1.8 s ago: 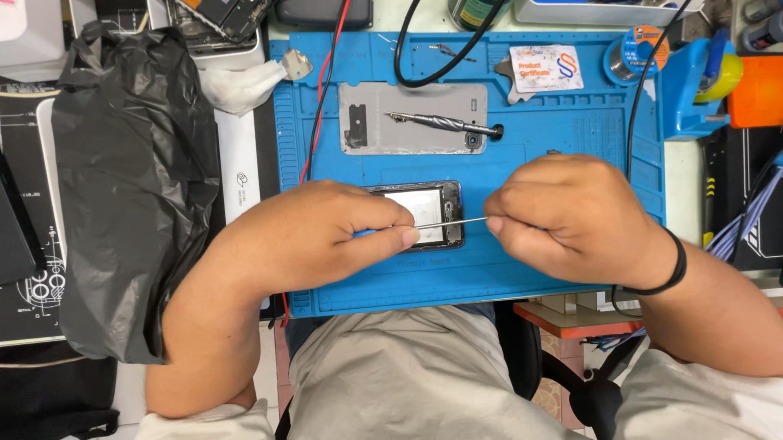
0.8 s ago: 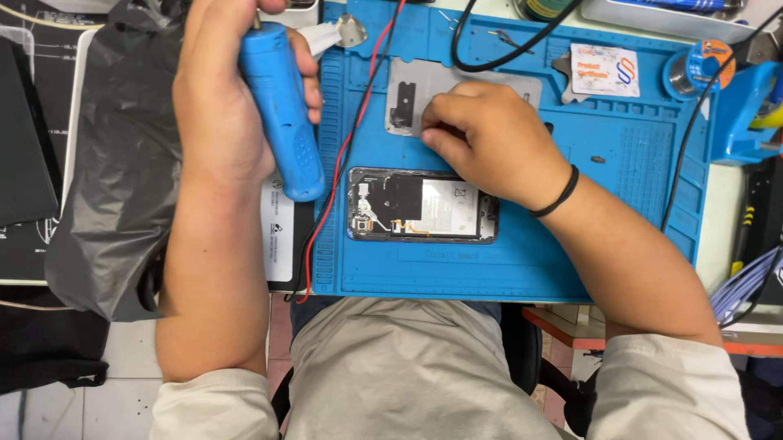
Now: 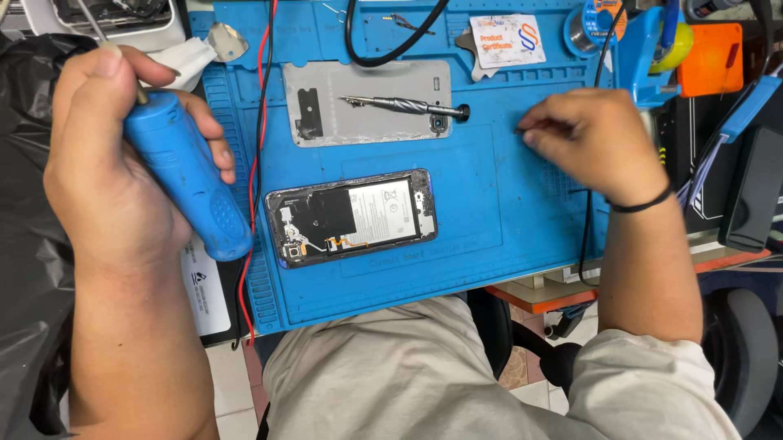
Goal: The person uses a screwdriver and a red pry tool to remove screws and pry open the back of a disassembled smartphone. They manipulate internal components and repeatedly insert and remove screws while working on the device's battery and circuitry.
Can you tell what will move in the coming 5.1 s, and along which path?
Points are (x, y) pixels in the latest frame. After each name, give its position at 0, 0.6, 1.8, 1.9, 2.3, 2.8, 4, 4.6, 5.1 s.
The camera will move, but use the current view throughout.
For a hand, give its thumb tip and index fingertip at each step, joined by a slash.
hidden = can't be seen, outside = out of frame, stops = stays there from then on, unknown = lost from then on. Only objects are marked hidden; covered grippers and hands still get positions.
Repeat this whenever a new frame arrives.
blue rotary tool with thin metal shaft: (184, 165) (196, 180) (522, 287) (514, 299) (495, 303) (490, 298) (492, 275) (484, 267) (480, 264)
opened smartphone with exposed battery: (351, 218) (351, 218) (363, 207) (363, 208) (367, 200) stops
left hand: (106, 84)/(157, 99) (128, 88)/(179, 109) (367, 255)/(372, 180) (368, 246)/(374, 177) (382, 240)/(369, 170) (385, 246)/(397, 202) (380, 248)/(394, 204) stops
right hand: (530, 135)/(531, 123) (534, 106)/(523, 92) (512, 301)/(518, 261) (503, 310)/(506, 276) (482, 311)/(486, 285) (472, 304)/(492, 286) (464, 290)/(504, 265) (457, 280)/(496, 258) (453, 277)/(493, 258)

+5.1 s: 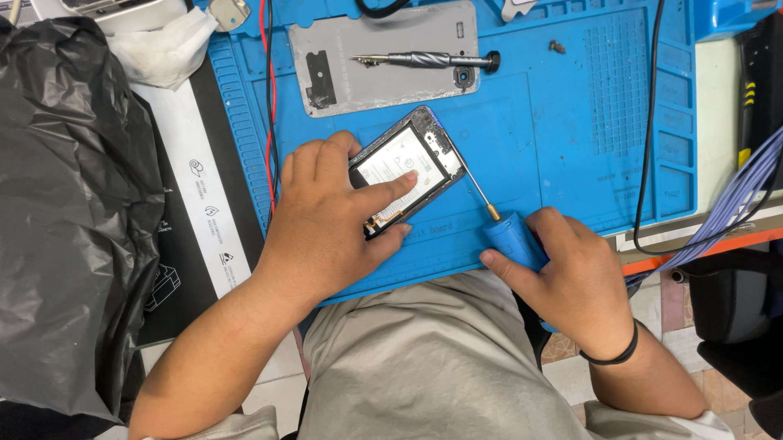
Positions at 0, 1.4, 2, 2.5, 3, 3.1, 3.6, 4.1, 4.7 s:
blue rotary tool with thin metal shaft: (516, 244) (534, 223) (536, 221) (556, 217) (560, 211) (559, 210) (558, 211) (559, 213) (550, 215)
left hand: (401, 231)/(413, 183) (400, 234)/(412, 182) (401, 234)/(413, 182) (451, 217)/(445, 117) (445, 210)/(435, 125) (447, 206)/(435, 121) (446, 210)/(425, 132) (451, 201)/(415, 134) (399, 108)/(380, 112)
right hand: (485, 258)/(532, 237) (506, 246)/(549, 211) (508, 246)/(547, 203) (526, 234)/(564, 196) (534, 231)/(570, 197) (534, 231)/(570, 195) (533, 231)/(568, 194) (533, 231)/(566, 196) (528, 241)/(553, 194)

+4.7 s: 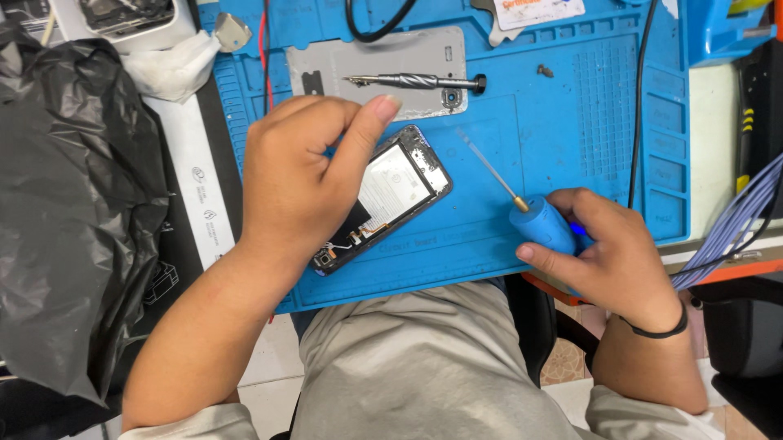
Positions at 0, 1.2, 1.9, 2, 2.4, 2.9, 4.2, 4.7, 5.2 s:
blue rotary tool with thin metal shaft: (544, 229) (596, 272) (657, 244) (659, 212) (675, 209) (747, 166) (501, 166) (558, 187) (560, 179)
left hand: (394, 123)/(377, 126) (479, 247)/(486, 234) (538, 226)/(527, 217) (562, 209)/(559, 191) (543, 220)/(531, 214) (472, 161)/(482, 150) (374, 240)/(375, 146) (370, 248)/(379, 158) (381, 253)/(381, 163)
right hand: (523, 253)/(547, 208) (552, 288)/(561, 251) (610, 251)/(623, 229) (630, 225)/(637, 208) (624, 229)/(625, 205) (740, 173)/(745, 166) (485, 191)/(490, 125) (532, 215)/(555, 170) (535, 205)/(560, 164)

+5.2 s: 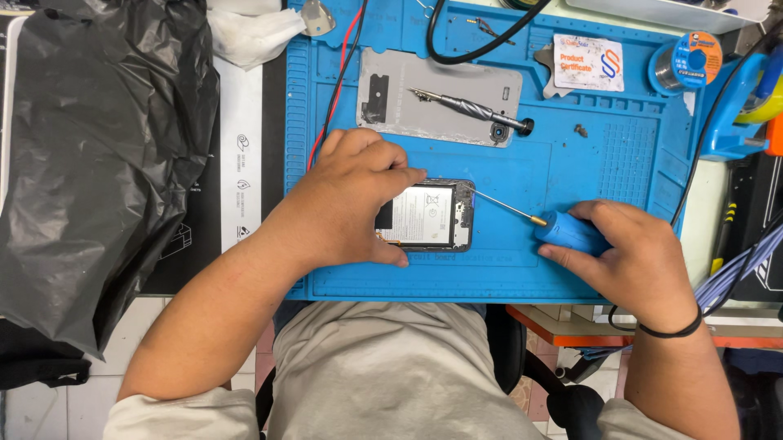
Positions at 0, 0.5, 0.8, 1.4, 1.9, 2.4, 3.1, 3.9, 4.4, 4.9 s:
blue rotary tool with thin metal shaft: (573, 232) (572, 217) (572, 212) (571, 212) (569, 212) (572, 213) (563, 216) (564, 218) (561, 220) (558, 221)
left hand: (400, 265)/(421, 181) (399, 265)/(423, 180) (399, 266)/(421, 179) (398, 265)/(421, 180) (391, 261)/(426, 188) (443, 298)/(452, 221) (493, 317)/(472, 211) (497, 318)/(472, 207) stops
right hand: (545, 251)/(574, 219) (544, 240)/(572, 206) (545, 235)/(573, 198) (545, 236)/(568, 197) (545, 236)/(568, 197) (551, 239)/(570, 196) (547, 240)/(565, 202) (544, 241)/(567, 205) (544, 243)/(565, 206) (539, 245)/(562, 210)

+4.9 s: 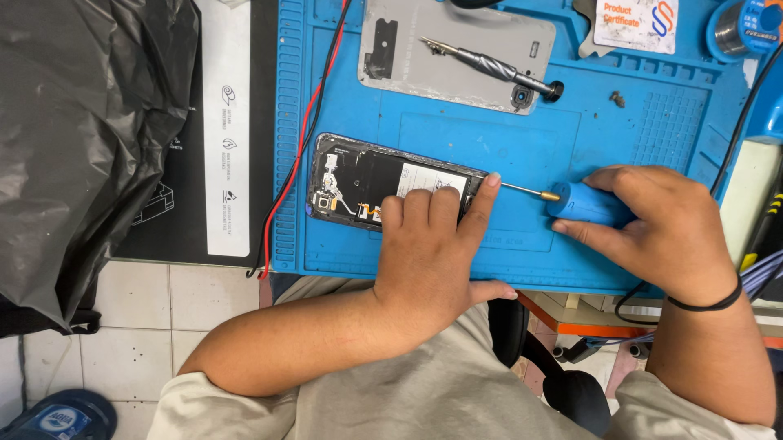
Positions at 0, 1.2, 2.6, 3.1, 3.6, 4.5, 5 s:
blue rotary tool with thin metal shaft: (589, 204) (584, 207) (546, 301) (534, 312) (586, 263) (591, 223) (586, 220)
opened smartphone with exposed battery: (398, 188) (400, 187) (428, 182) (428, 182) (428, 182) (410, 192) (406, 192)
left hand: (509, 305)/(490, 179) (511, 299)/(492, 185) (503, 261)/(500, 241) (476, 257)/(479, 241) (506, 237)/(489, 185) (533, 283)/(507, 198) (532, 277)/(506, 192)
right hand: (563, 231)/(595, 192) (556, 226)/(604, 195) (544, 338)/(512, 264) (557, 333)/(488, 279) (576, 301)/(587, 240) (575, 245)/(594, 200) (571, 241)/(595, 203)

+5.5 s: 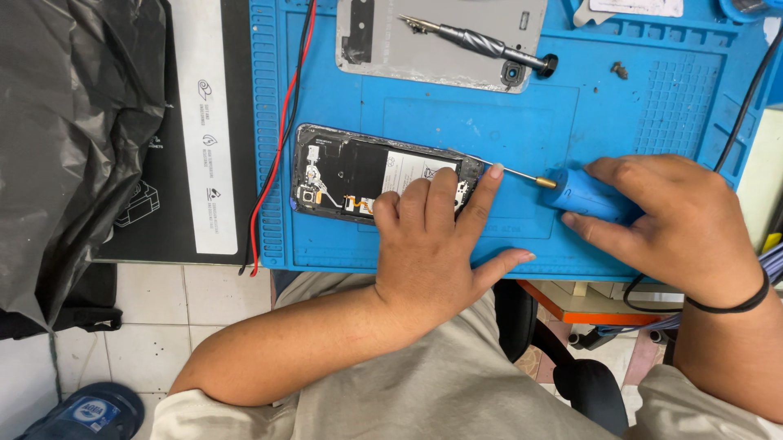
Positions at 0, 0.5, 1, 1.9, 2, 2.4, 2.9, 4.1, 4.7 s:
blue rotary tool with thin metal shaft: (590, 197) (592, 197) (587, 196) (585, 195) (586, 196) (585, 195) (583, 196) (574, 200) (574, 192)
right hand: (574, 221)/(600, 177) (574, 220)/(599, 181) (570, 218)/(596, 176) (570, 218)/(593, 174) (569, 220)/(594, 176) (568, 219)/(593, 177) (568, 217)/(594, 180) (558, 223)/(580, 180) (559, 215)/(579, 171)

